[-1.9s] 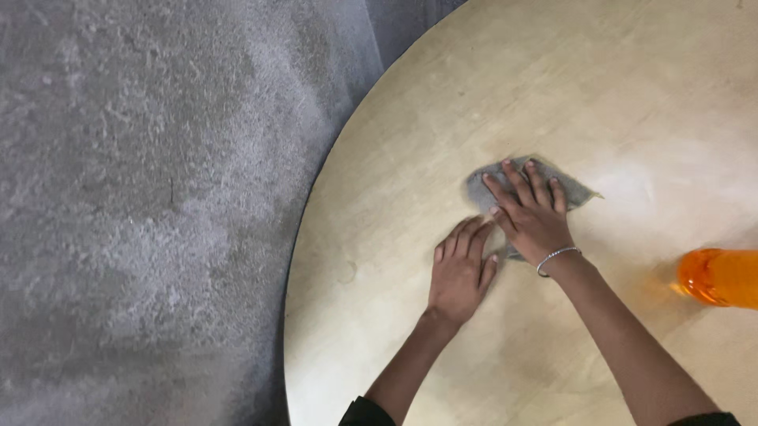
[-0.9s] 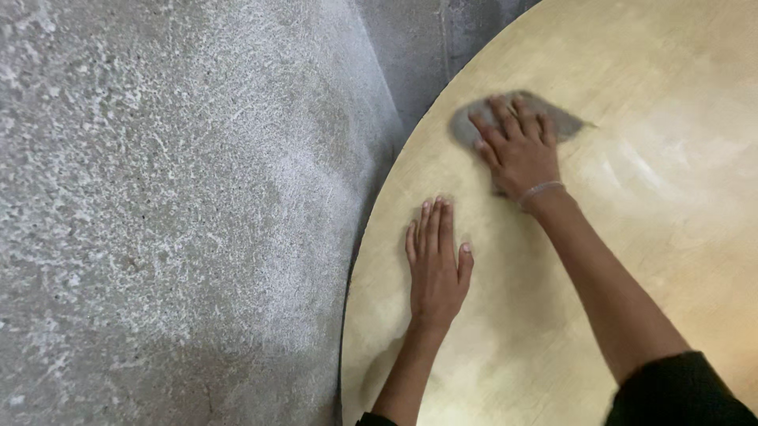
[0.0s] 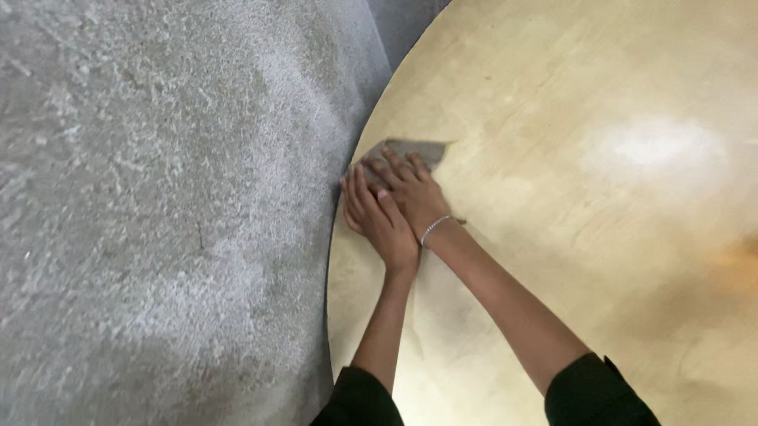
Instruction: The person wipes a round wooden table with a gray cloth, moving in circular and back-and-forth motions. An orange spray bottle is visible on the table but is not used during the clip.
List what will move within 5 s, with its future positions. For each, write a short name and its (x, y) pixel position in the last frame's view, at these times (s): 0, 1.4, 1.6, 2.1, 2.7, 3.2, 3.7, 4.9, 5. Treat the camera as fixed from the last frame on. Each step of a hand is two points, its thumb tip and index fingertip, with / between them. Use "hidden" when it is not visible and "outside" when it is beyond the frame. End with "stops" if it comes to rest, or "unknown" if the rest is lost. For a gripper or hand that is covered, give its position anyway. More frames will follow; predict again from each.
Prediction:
gray cloth: (400, 166) (373, 254) (375, 329) (384, 409) outside (506, 346) outside outside outside
left hand: (386, 188)/(360, 164) (404, 344)/(373, 314) (388, 390)/(358, 364) outside outside outside outside outside outside
right hand: (381, 204)/(365, 173) (362, 292)/(334, 270) (395, 381)/(369, 355) outside outside (467, 364)/(463, 329) outside outside outside

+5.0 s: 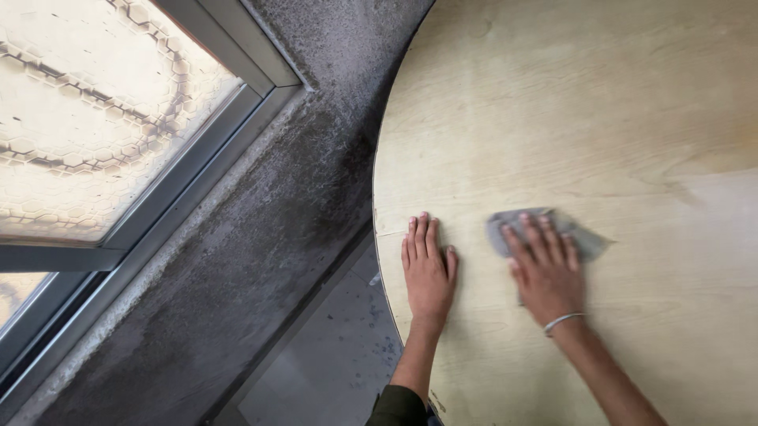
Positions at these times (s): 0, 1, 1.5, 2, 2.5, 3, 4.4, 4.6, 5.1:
gray cloth: (541, 239) (548, 190) (439, 280) (459, 310) (443, 325) (658, 274) outside outside outside
left hand: (449, 247)/(431, 218) (439, 249)/(427, 220) (431, 340)/(400, 317) (430, 350)/(401, 326) (438, 382)/(399, 357) (512, 369)/(481, 339) outside/(557, 406) outside/(562, 421) outside
right hand: (510, 256)/(512, 222) (513, 211)/(509, 177) (435, 312)/(407, 288) (449, 357)/(421, 331) (434, 360)/(405, 334) (620, 292)/(615, 254) outside outside outside

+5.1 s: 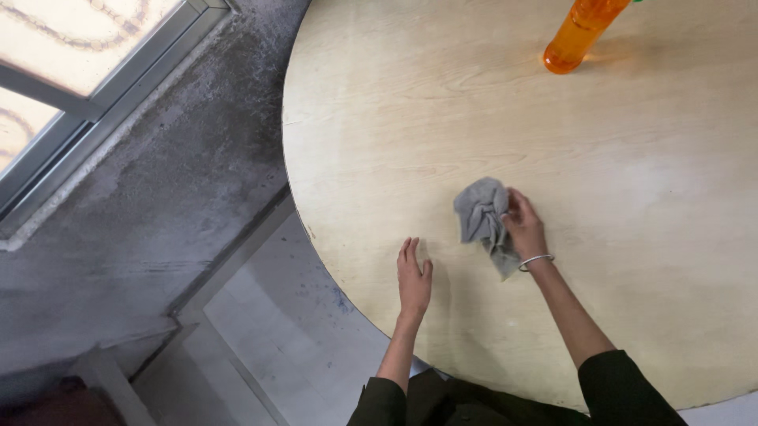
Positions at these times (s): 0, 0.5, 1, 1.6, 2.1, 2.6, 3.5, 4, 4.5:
gray cloth: (487, 219) (485, 247) (422, 215) (342, 206) (321, 256) (373, 267) (582, 215) (594, 229) (623, 217)
left hand: (428, 261)/(414, 240) (439, 259)/(403, 239) (409, 256)/(373, 242) (361, 258)/(331, 251) (325, 274)/(302, 272) (358, 274)/(333, 272) (519, 255)/(508, 220) (553, 247)/(556, 207) (561, 251)/(551, 214)
right hand: (503, 215)/(510, 190) (483, 267)/(463, 241) (421, 236)/(395, 217) (353, 225)/(324, 215) (339, 286)/(307, 277) (382, 300)/(356, 282) (569, 236)/(561, 206) (565, 245)/(575, 212) (582, 219)/(604, 190)

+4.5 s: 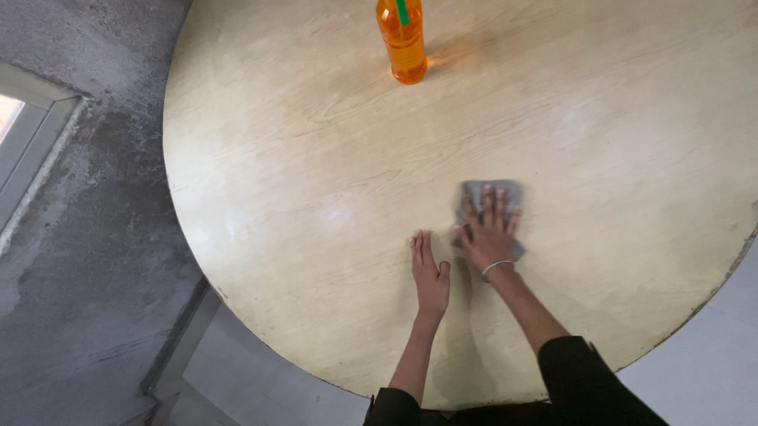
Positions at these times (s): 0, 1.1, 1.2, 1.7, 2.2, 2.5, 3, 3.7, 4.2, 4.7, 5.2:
gray cloth: (490, 215) (517, 160) (555, 130) (503, 32) (548, 30) (481, 129) (583, 129) (619, 192) (620, 152) (629, 120) (616, 63)
left hand: (443, 263)/(426, 231) (521, 193)/(494, 170) (521, 169)/(493, 148) (486, 133)/(459, 118) (489, 129)/(460, 116) (485, 170)/(448, 173) (534, 227)/(499, 213) (574, 266)/(543, 242) (605, 234)/(573, 201) (655, 169)/(599, 157) (645, 159)/(586, 148)
right hand: (457, 227)/(469, 195) (516, 183)/(498, 157) (543, 156)/(527, 127) (479, 57)/(475, 29) (532, 58)/(518, 30) (478, 158)/(458, 134) (550, 157)/(554, 123) (593, 217)/(592, 180) (630, 182)/(594, 164) (632, 148)/(605, 132) (601, 92)/(581, 73)

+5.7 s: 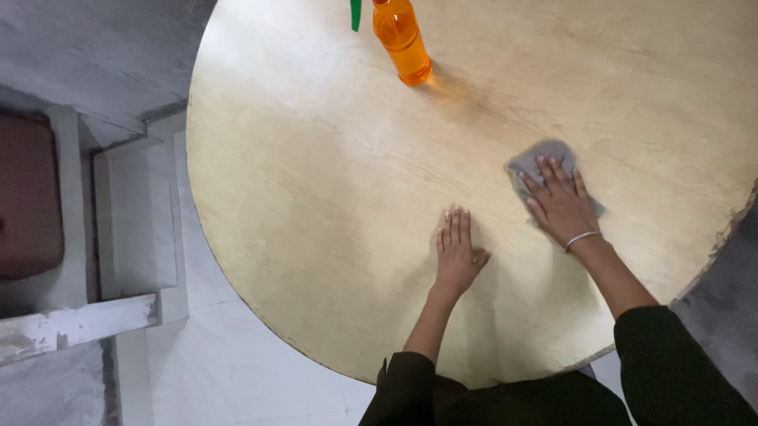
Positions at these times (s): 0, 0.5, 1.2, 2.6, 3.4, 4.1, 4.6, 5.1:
gray cloth: (548, 180) (561, 153) (560, 108) outside outside outside outside outside
left hand: (489, 254)/(464, 212) (531, 191)/(502, 164) (547, 159)/(525, 138) (610, 96)/(583, 72) (649, 28)/outside outside outside outside
right hand: (527, 201)/(522, 172) (545, 187)/(535, 156) (551, 142)/(535, 117) (642, 2)/outside outside outside outside outside

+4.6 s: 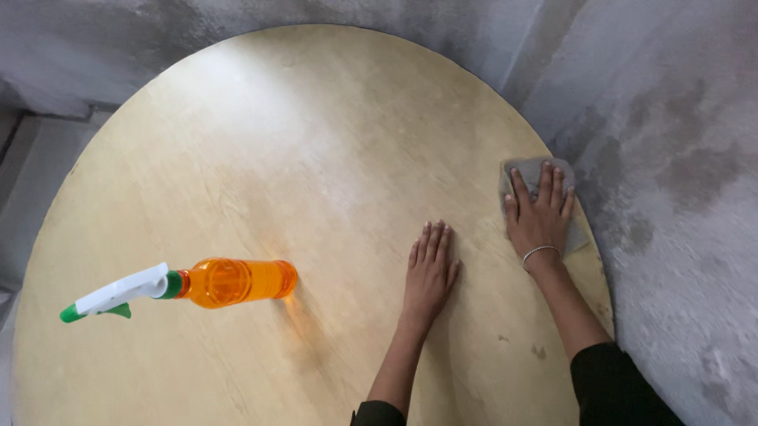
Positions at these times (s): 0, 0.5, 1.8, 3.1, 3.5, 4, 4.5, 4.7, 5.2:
gray cloth: (539, 195) (386, 213) (374, 352) outside outside (543, 332) (500, 414) (524, 404) (376, 416)
left hand: (458, 261)/(445, 226) (379, 277)/(354, 252) outside outside outside/(454, 421) outside/(436, 399) outside outside outside
right hand: (509, 198)/(517, 168) (362, 233)/(351, 203) (347, 360)/(353, 327) outside outside (511, 332)/(523, 301) outside/(476, 394) (481, 395)/(503, 369) outside/(356, 397)

